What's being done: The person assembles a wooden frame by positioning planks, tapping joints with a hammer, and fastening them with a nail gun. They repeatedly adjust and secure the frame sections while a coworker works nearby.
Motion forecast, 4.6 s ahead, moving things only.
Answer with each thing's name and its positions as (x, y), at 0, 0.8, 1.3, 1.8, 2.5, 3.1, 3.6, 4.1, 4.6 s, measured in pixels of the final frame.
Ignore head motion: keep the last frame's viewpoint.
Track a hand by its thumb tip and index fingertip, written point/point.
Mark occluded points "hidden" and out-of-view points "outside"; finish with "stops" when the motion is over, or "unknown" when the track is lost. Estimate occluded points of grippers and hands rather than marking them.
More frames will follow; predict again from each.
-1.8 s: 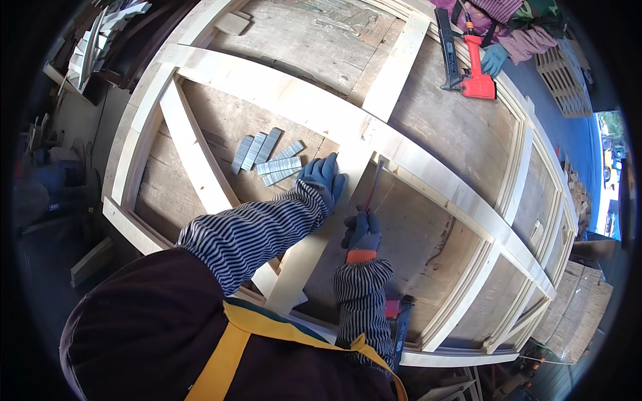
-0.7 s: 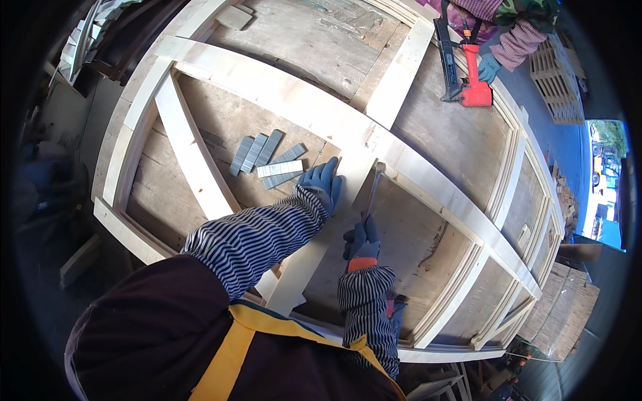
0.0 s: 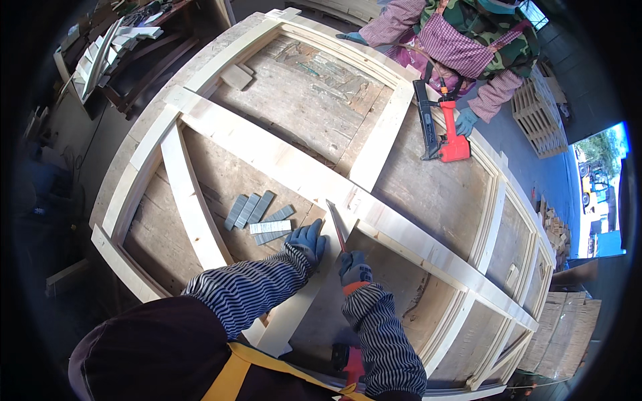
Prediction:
red metal chisel bar: (340, 237) (331, 238) (340, 241) (343, 241) (313, 255) outside outside outside outside
left hand: (324, 238)/(317, 220) (304, 226)/(302, 211) (318, 230)/(314, 213) (321, 236)/(315, 219) (308, 211)/(301, 196) outside outside outside outside
right hand: (344, 253)/(346, 253) (326, 243)/(316, 250) (338, 260)/(341, 252) (347, 269)/(350, 248) (323, 271)/(332, 255) outside outside outside outside

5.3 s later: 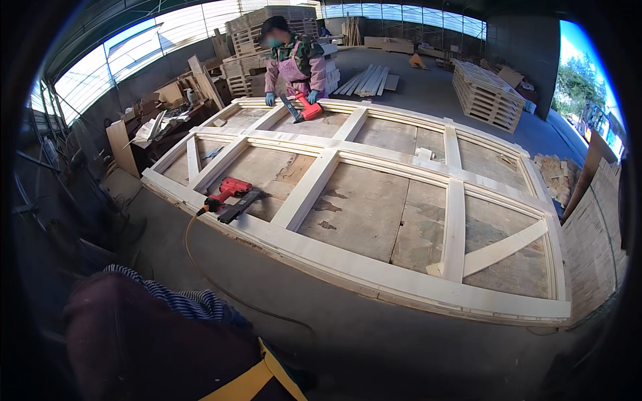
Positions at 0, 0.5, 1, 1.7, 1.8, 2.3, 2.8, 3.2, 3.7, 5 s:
red metal chisel bar: hidden hidden (128, 221) (145, 163) (149, 154) (184, 106) (212, 87) (198, 111) stops
claw hammer with metal handle: hidden hidden (146, 199) (161, 134) (159, 124) (181, 133) (210, 125) (205, 97) (201, 92) hidden
left hand: (218, 327)/(223, 322) (211, 315)/(217, 311) (150, 252)/(155, 256) (161, 193)/(164, 190) (166, 185)/(169, 182) (207, 139)/(211, 139) (236, 113)/(241, 113) (224, 163)/(228, 156) (213, 178)/(217, 171) (183, 207)/(192, 197)
right hand: (485, 379)/(484, 384) (451, 384)/(447, 381) (262, 262)/(272, 266) (218, 200)/(219, 202) (213, 189)/(215, 191) (191, 189)/(194, 190) (225, 174)/(224, 177) (235, 140)/(236, 145) (241, 130)/(243, 134) (191, 218)/(206, 202)

